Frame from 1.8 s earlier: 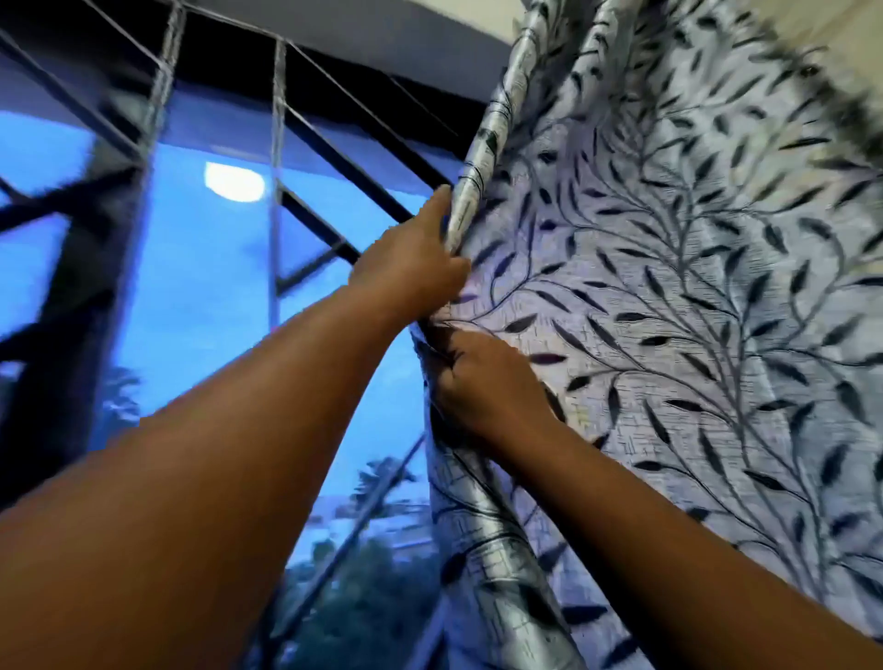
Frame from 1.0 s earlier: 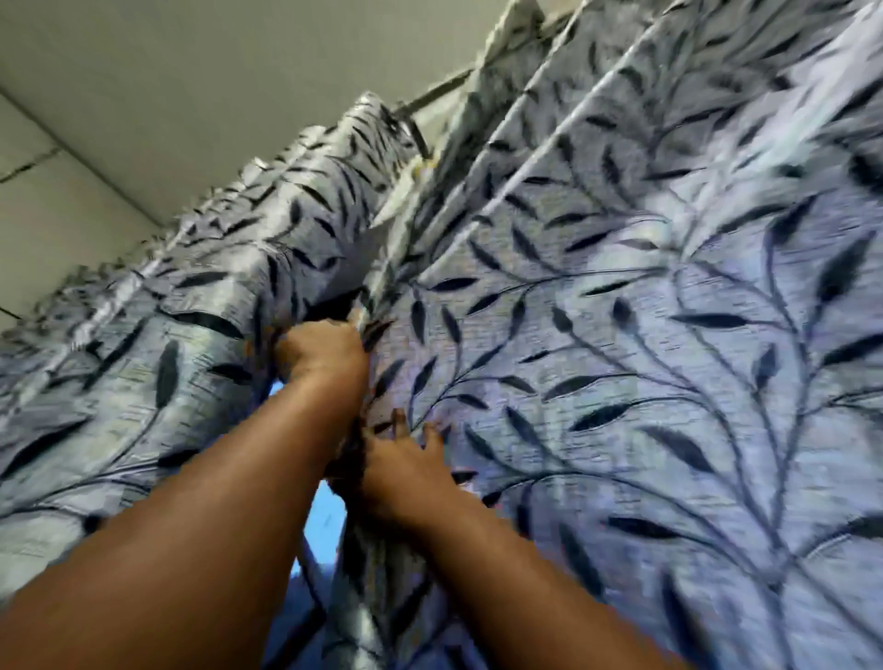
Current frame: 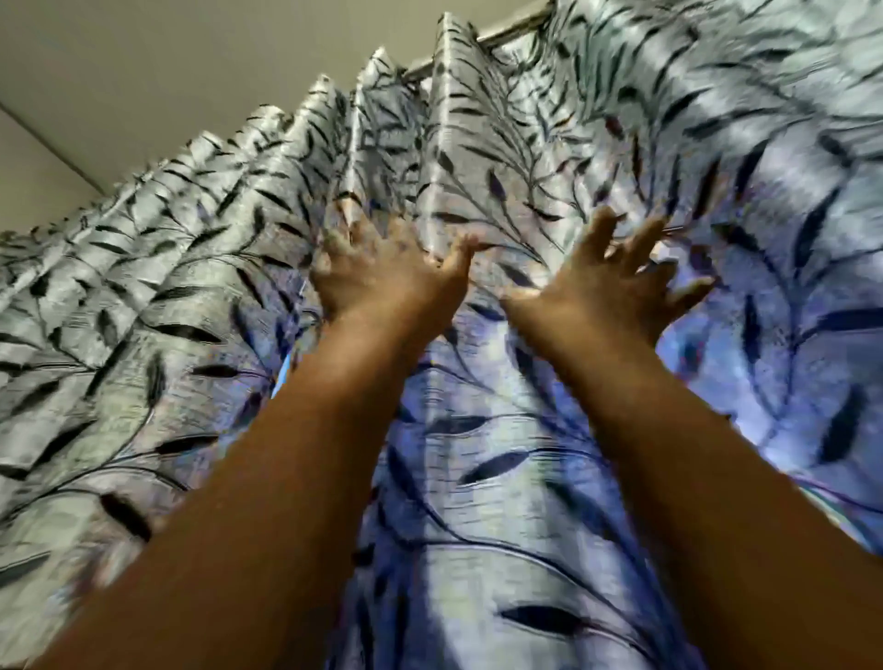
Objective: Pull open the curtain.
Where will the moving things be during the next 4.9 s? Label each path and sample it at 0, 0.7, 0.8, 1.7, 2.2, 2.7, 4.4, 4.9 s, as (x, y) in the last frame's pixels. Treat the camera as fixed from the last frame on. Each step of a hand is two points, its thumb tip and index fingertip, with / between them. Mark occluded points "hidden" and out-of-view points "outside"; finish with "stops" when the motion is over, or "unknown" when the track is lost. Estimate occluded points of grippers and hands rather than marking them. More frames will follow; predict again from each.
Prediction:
leaf-patterned curtain panel: (566, 373) (585, 406) (601, 399) (727, 435) (621, 290) (684, 245) (739, 117) (739, 117)
left hand: (476, 234)/(387, 214) (498, 295)/(401, 234) (520, 279)/(424, 215) (674, 223)/(599, 180) outside outside outside unknown
right hand: (512, 292)/(616, 208) (808, 282)/outside (747, 352)/(876, 281) (702, 280)/(722, 222) outside outside unknown

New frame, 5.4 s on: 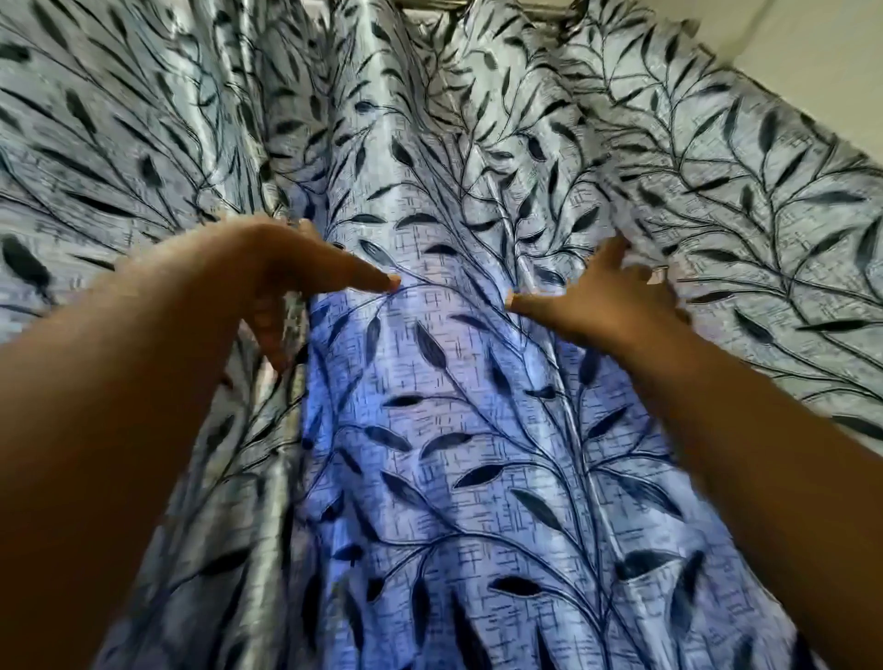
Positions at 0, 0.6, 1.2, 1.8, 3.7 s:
leaf-patterned curtain panel: (124, 193) (124, 193) (124, 193) (124, 193) outside
leaf-patterned curtain panel: (566, 332) (569, 315) (601, 334) (557, 323) (117, 318)
left hand: (402, 284)/(320, 221) (472, 338)/(357, 298) (462, 325)/(444, 267) (505, 318)/(470, 228) outside
right hand: (510, 300)/(620, 234) (496, 369)/(580, 314) (463, 392)/(462, 385) (576, 342)/(609, 318) outside

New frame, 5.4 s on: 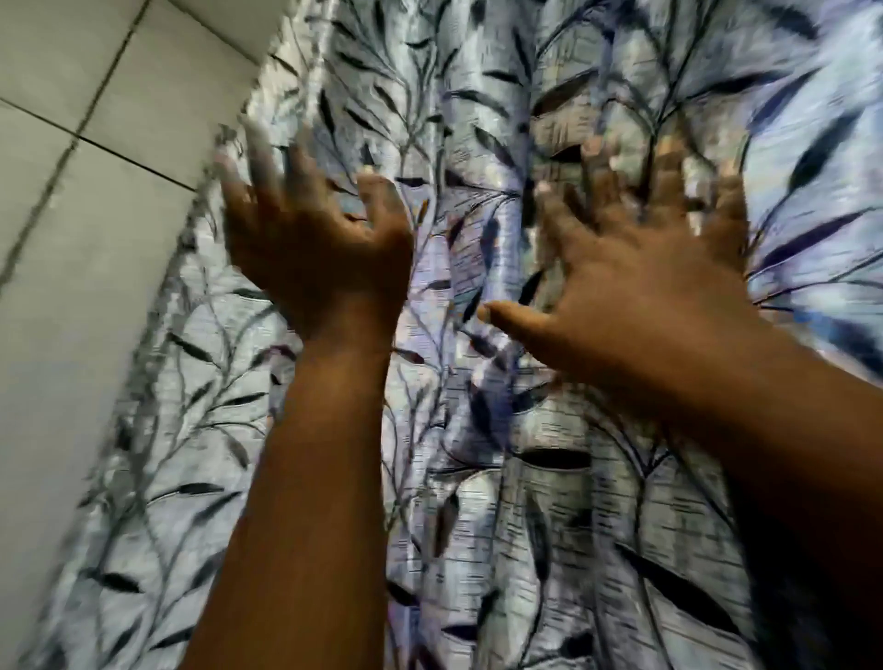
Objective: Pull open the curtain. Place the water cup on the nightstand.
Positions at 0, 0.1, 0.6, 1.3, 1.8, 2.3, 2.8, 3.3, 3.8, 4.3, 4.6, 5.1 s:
left hand: (377, 182)/(311, 167) (354, 197)/(245, 168) (260, 291)/(237, 256) (220, 348)/(197, 314) (242, 472)/(221, 411) outside outside unknown
right hand: (481, 298)/(544, 169) (443, 306)/(509, 179) (261, 378)/(336, 287) (250, 410)/(297, 353) (195, 497)/(268, 446) outside outside unknown

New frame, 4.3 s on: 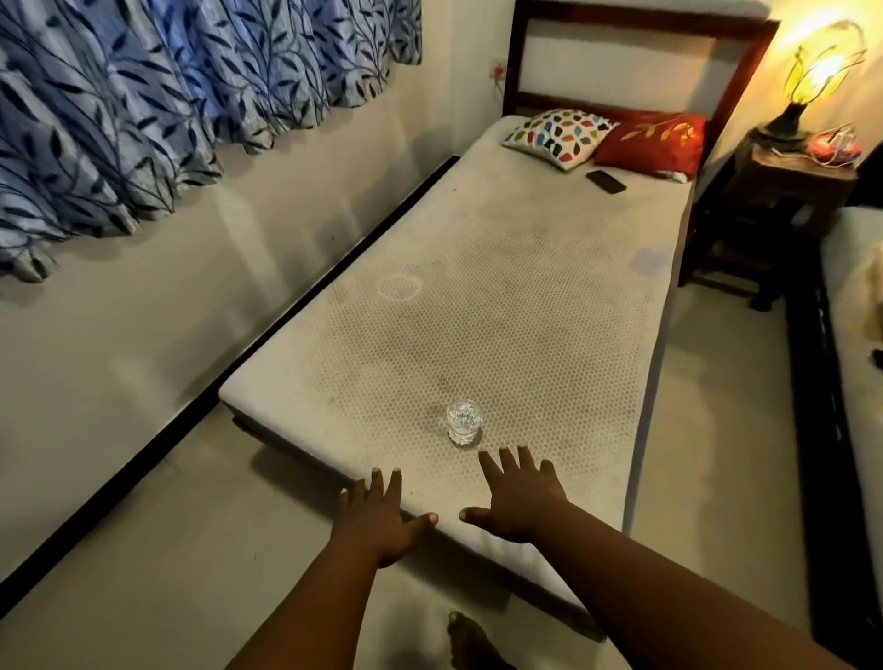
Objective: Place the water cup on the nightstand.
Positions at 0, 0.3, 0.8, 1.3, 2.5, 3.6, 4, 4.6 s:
clear glass cup: (464, 421) (464, 421) (466, 414) (471, 409) (703, 305) (787, 164) (791, 137) (773, 150)
left hand: (433, 507)/(396, 461) (447, 466)/(412, 435) (448, 461)/(417, 436) (478, 440)/(430, 431) (711, 319)/(648, 301) (763, 164)/(732, 146) (761, 136)/(742, 122) (772, 145)/(756, 136)
right hand: (461, 507)/(483, 442) (458, 465)/(466, 410) (464, 441)/(441, 402) (493, 410)/(464, 404) (739, 302)/(696, 283) (802, 159)/(785, 143) (796, 134)/(792, 121) (780, 149)/(774, 140)

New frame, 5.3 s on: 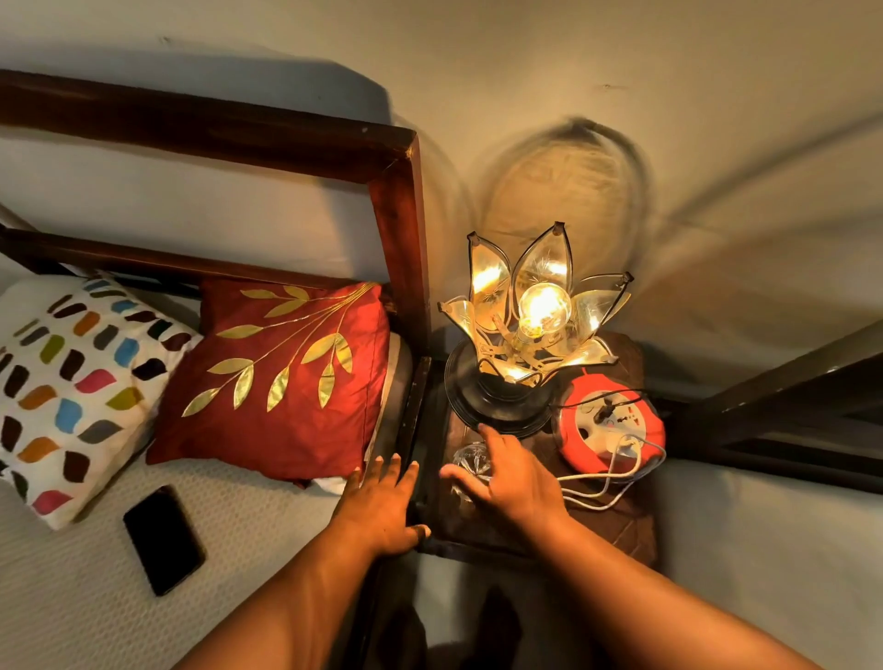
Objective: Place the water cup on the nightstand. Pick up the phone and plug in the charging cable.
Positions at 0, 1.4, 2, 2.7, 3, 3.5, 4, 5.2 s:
black smartphone: (164, 539) (164, 539) (164, 539) (164, 539) (164, 539) (160, 535) (178, 522) outside
white charging cable: (600, 490) (775, 495) outside outside outside (428, 558) (448, 537) outside
left hand: (426, 524)/(414, 454) (438, 492)/(410, 417) (405, 513)/(372, 425) outside outside (175, 562)/(142, 573) (204, 515)/(201, 526) outside
right hand: (449, 469)/(481, 429) outside unknown

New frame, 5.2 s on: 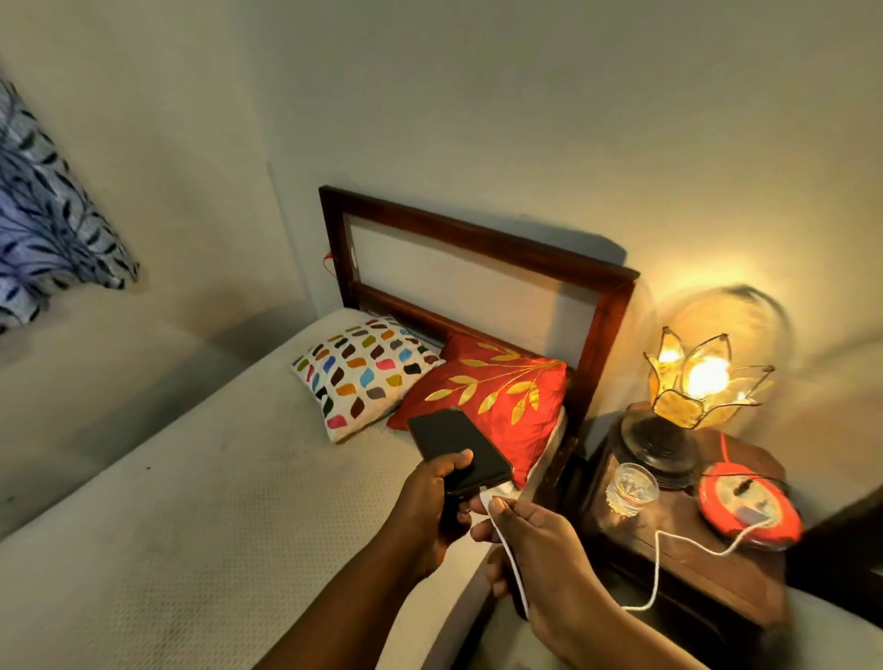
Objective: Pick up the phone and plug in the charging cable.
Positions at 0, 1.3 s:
black smartphone: (458, 449) (733, 578)
white charging cable: (654, 573) outside
left hand: (471, 459)/(476, 476) (763, 602)/(735, 596)
right hand: (485, 501)/(466, 516) outside

